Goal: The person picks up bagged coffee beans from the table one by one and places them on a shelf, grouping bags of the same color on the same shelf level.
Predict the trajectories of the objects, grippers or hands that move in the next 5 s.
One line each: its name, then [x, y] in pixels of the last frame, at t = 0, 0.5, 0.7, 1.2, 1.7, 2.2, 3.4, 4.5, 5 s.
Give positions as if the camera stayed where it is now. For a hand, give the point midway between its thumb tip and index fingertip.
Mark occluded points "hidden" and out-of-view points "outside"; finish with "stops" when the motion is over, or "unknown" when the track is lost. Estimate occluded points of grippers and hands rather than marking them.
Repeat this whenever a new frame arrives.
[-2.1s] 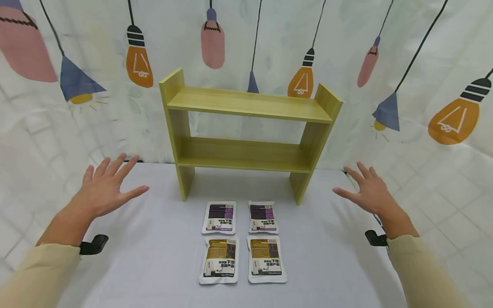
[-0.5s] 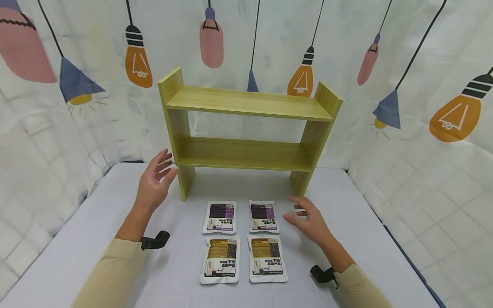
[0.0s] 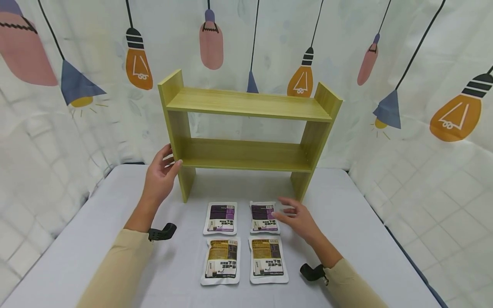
purple and white coffee bag: [264, 217] [264, 217] [264, 217] [264, 217] [264, 217] [264, 218] [264, 217] [263, 212] [266, 205]
left hand: [166, 151] [167, 145] stops
right hand: [268, 209] [263, 209] [261, 210] [257, 212] [255, 214] [255, 215] [253, 217] [254, 212] [259, 204]

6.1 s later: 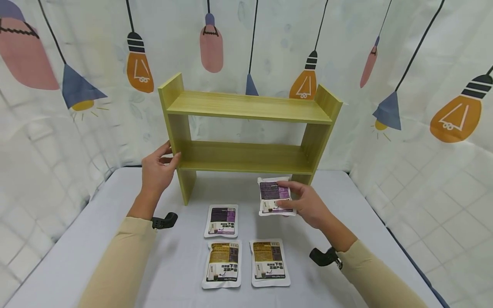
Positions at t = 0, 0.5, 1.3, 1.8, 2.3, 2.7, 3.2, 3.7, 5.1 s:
purple and white coffee bag: [276, 197] [279, 190] [286, 173] [288, 163] [291, 152] [293, 144] [296, 134] [296, 126] [294, 114]
right hand: [269, 195] [273, 187] [281, 170] [284, 160] [286, 148] [289, 141] [293, 130] [293, 126] [292, 115]

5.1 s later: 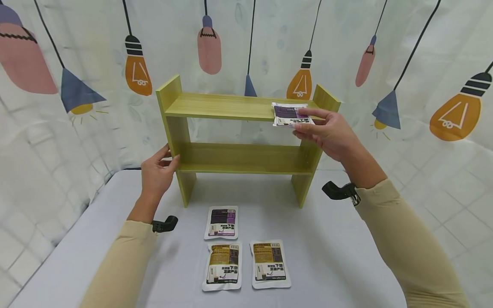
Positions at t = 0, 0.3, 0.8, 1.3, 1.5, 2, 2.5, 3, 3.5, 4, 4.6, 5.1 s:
purple and white coffee bag: [292, 115] [291, 113] [289, 110] [289, 107] stops
right hand: [290, 116] [289, 114] [288, 112] [288, 110] [288, 109] [286, 109] [287, 109] [290, 110] [289, 123] [280, 145] [265, 171] [254, 187]

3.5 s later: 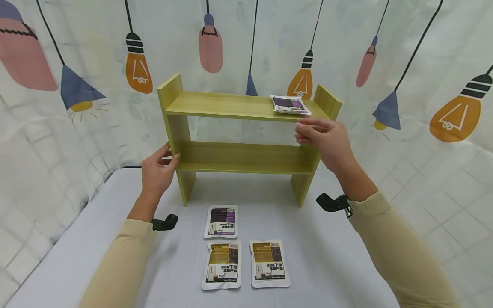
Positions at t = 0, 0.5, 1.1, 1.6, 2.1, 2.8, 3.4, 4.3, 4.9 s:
right hand: [291, 123] [281, 145] [266, 170] [254, 187] [240, 198] [226, 210] [219, 216] [215, 221] [214, 222]

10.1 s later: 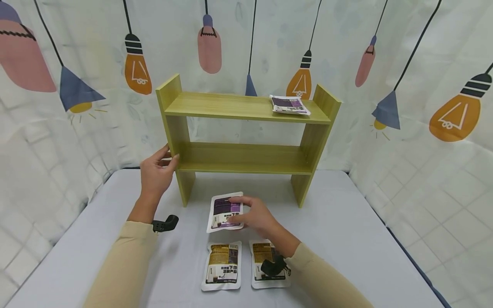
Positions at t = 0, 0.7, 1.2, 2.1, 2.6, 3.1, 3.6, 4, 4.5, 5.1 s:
purple and white coffee bag: [226, 212] [227, 207] [227, 203] [227, 193] [226, 189] [226, 180] [225, 175] [222, 169] [220, 161] [218, 150]
right hand: [220, 213] [222, 208] [224, 203] [224, 193] [223, 188] [223, 181] [222, 174] [220, 169] [218, 161] [215, 150]

